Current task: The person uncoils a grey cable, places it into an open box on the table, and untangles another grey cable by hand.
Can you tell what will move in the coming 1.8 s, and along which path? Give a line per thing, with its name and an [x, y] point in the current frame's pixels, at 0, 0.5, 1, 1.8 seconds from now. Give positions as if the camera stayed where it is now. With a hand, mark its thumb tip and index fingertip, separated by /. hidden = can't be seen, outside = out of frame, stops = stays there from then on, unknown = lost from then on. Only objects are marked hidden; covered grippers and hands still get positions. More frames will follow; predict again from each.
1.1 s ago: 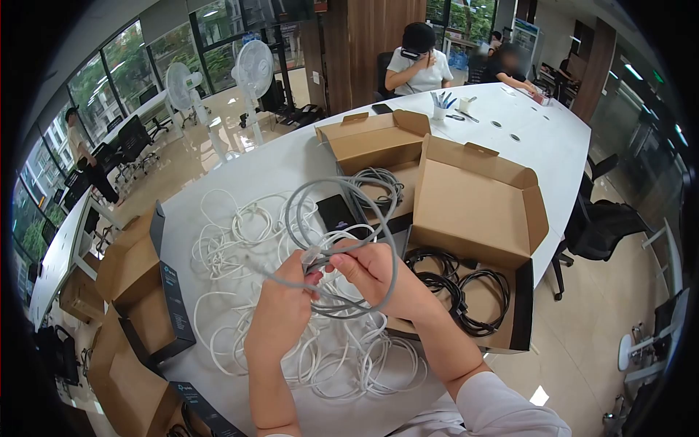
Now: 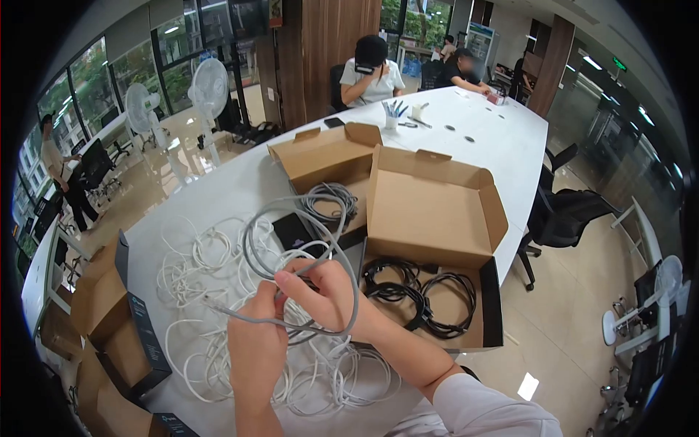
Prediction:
coiled grey cable: [295, 268] [297, 267] [306, 257] [311, 259]
left hand: [277, 299]/[276, 292] [274, 303]/[276, 297] [283, 294]/[270, 279] [294, 296]/[277, 263]
right hand: [279, 279]/[283, 292] [274, 291]/[284, 289] [291, 285]/[282, 283] [299, 289]/[294, 285]

